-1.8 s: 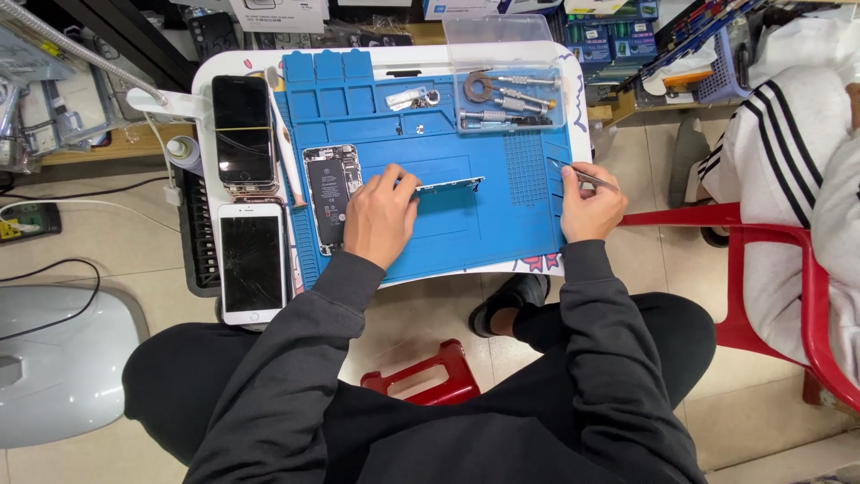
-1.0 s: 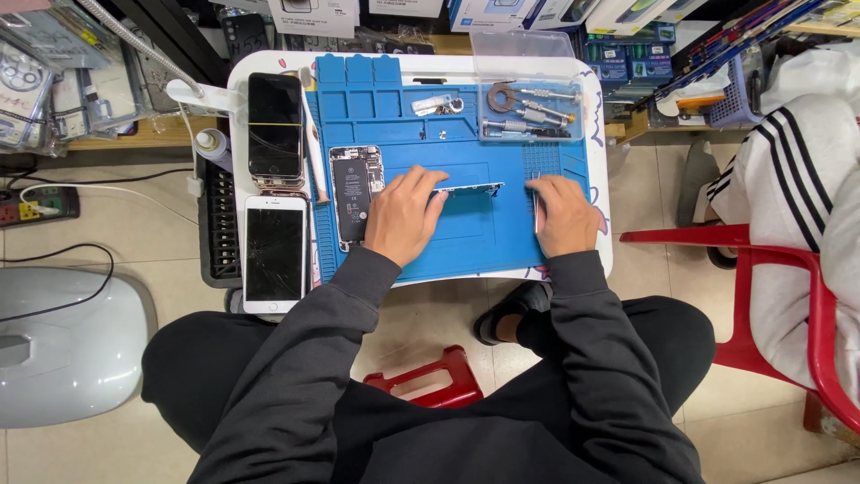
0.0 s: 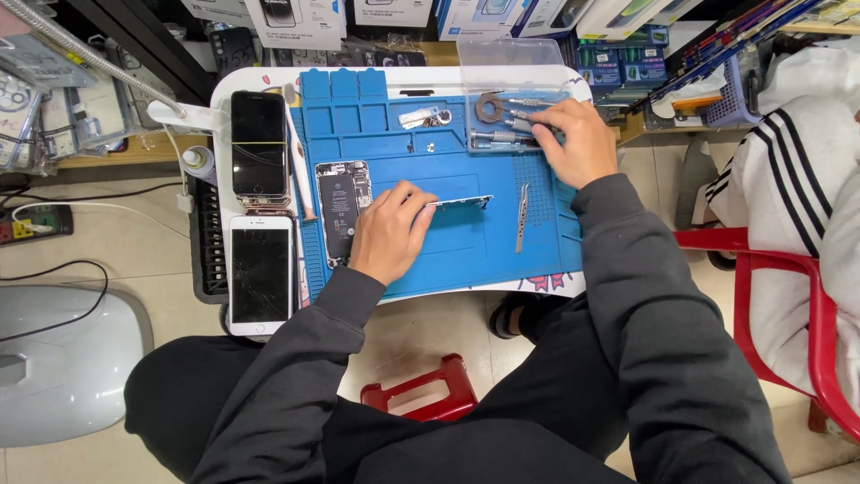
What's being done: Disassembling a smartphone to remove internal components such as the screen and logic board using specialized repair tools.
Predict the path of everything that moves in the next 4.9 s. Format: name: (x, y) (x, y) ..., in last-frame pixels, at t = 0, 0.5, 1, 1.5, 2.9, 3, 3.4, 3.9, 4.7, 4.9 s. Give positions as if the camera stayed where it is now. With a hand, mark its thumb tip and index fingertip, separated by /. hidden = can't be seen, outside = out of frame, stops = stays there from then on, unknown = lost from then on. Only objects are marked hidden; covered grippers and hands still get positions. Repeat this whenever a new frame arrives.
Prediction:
silver precision screwdriver: (527, 126) (527, 128) (536, 113) (492, 164) (461, 186) (462, 184) (451, 188) (451, 189) (447, 189) (445, 193)
right hand: (538, 126)/(534, 122) (524, 131)/(528, 122) (531, 118)/(540, 108) (481, 166)/(480, 163) (442, 191)/(450, 183) (442, 188)/(448, 178) (449, 193)/(443, 165) (450, 183)/(447, 171) (442, 190)/(437, 169) (444, 190)/(436, 179)

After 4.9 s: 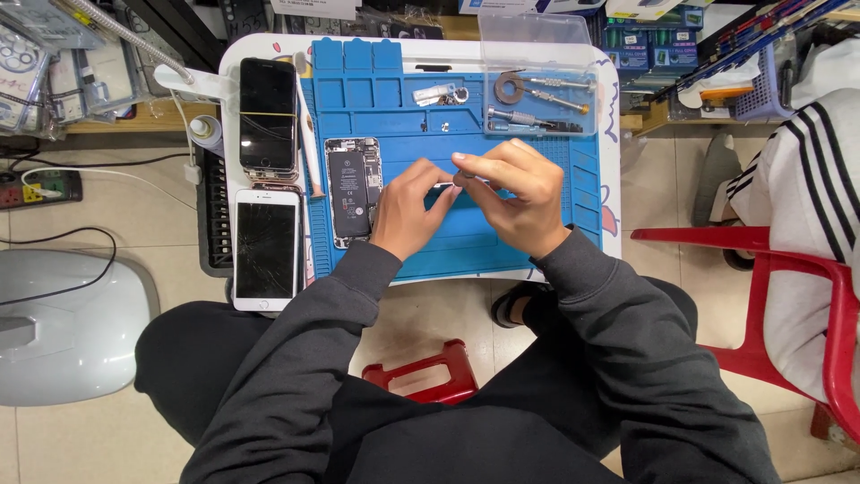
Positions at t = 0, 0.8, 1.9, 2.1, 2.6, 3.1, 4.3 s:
silver precision screwdriver: (461, 175) (464, 172) (464, 172) (462, 175) (464, 172) (465, 172) (473, 156)
right hand: (460, 171)/(452, 159) (469, 159)/(457, 146) (469, 165)/(456, 157) (464, 171)/(453, 160) (466, 168)/(455, 153) (472, 166)/(459, 151) (463, 173)/(477, 116)

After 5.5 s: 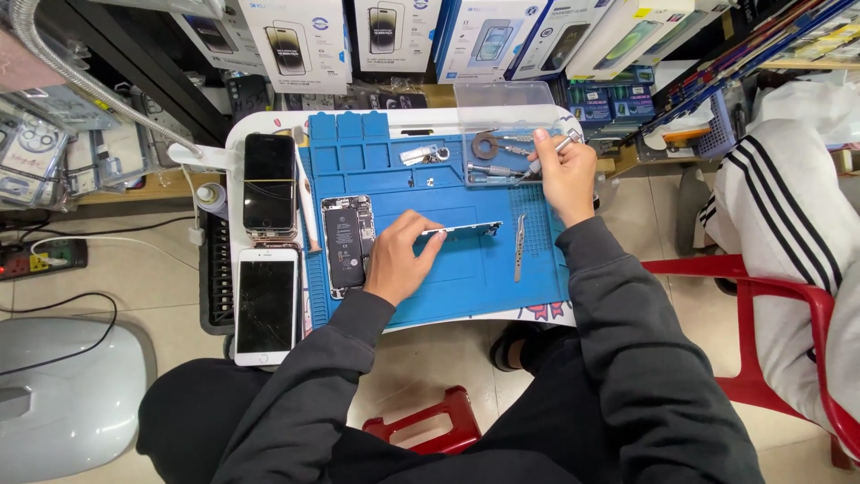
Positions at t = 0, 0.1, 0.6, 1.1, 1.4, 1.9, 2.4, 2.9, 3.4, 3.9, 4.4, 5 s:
curved metal tweezers: (519, 247) (519, 247) (519, 247) (519, 247) (519, 247) (519, 247) (516, 256) (508, 229) (520, 225) (529, 204) (487, 234) (472, 241)
silver precision screwdriver: (555, 151) (559, 148) (527, 155) (522, 165) stops
left hand: (440, 232)/(442, 233) (443, 233)/(443, 233) (442, 232)/(443, 232) (443, 232)/(444, 232) (443, 234)/(443, 234) (440, 230)/(439, 231) (425, 235)/(423, 234) (426, 241)/(425, 242) (425, 242)/(425, 243) (426, 236)/(428, 238) (432, 238)/(432, 239) (433, 238)/(433, 239)
right hand: (538, 131)/(531, 157) (536, 132)/(532, 147) (521, 157)/(520, 148) (516, 169)/(517, 158) (512, 165)/(509, 162) (512, 241)/(512, 232) (525, 243)/(508, 243) (506, 223)/(508, 210) (508, 229)/(510, 221) (505, 202)/(511, 190) (457, 234)/(459, 229) (451, 240)/(446, 235)

